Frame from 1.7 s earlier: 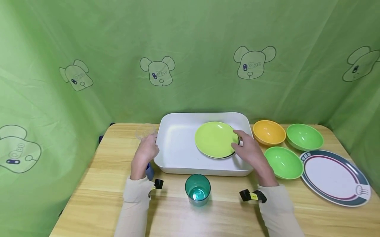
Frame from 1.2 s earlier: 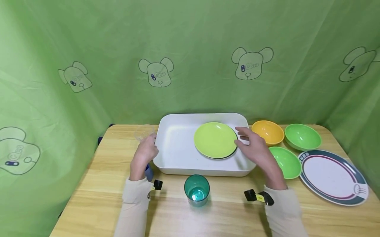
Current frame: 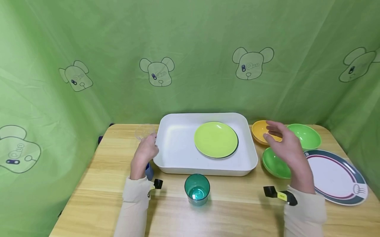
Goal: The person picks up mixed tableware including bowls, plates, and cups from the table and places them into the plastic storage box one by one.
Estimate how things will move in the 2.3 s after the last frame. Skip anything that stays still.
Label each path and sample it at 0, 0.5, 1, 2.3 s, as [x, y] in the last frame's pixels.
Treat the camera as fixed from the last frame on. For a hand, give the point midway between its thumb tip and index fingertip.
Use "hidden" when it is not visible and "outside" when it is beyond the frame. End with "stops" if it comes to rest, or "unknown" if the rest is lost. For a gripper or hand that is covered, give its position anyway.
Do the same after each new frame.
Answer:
right hand: [274, 126] [292, 127] [313, 131] [346, 151]

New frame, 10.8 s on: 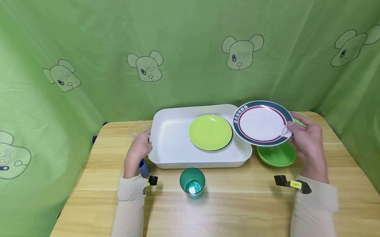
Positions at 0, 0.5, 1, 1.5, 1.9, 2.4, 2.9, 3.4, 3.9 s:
white plate with teal and red rim: [263, 123] [255, 124] [247, 124] [240, 123] [234, 123] [223, 125] [215, 128] [214, 129] [212, 125]
left hand: [161, 136] [161, 136] [161, 135] [169, 129] [190, 127] [205, 125] [202, 123] [201, 123] [199, 121]
right hand: [296, 118] [287, 117] [279, 117] [273, 116] [266, 116] [255, 117] [247, 119] [245, 119] [254, 117]

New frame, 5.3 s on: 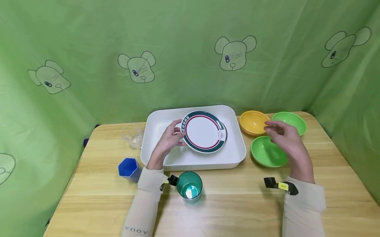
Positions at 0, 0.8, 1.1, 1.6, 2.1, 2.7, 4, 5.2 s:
green plastic bowl: [270, 152] [270, 152] [270, 152] [270, 152] [270, 152] [268, 151] [267, 150] [273, 143]
left hand: [193, 126] [192, 127] [191, 127] [192, 130] [192, 131] [190, 128] [164, 125] [161, 124]
right hand: [274, 125] [287, 129] [288, 131] [288, 135] [286, 137] [287, 142] [289, 145] [295, 139]

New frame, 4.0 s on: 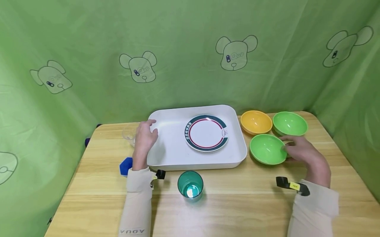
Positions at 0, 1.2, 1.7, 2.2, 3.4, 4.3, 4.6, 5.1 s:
green plastic bowl: [268, 149] [273, 143] [273, 141] [272, 136] [267, 127] [254, 123] [247, 123] [239, 124]
left hand: [166, 125] [162, 124] [160, 126] [158, 130] stops
right hand: [290, 145] [296, 139] [296, 136] [296, 131] [291, 125] [279, 122] [271, 121] [263, 120]

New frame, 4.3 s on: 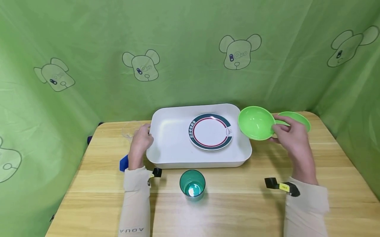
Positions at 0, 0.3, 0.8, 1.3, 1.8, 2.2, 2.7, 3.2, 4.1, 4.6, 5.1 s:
green plastic bowl: [256, 123] [250, 122] [242, 123] [236, 123] [227, 123] [223, 125] [215, 127] [210, 129] [204, 130] [202, 131] [201, 132]
left hand: [160, 130] [160, 129] [160, 129] [160, 129] [161, 129] [160, 130] [162, 129] [162, 128] [195, 126] [200, 127] [198, 128]
right hand: [282, 122] [274, 121] [266, 120] [261, 120] [252, 119] [246, 120] [239, 122] [233, 123] [227, 124] [226, 125] [224, 125]

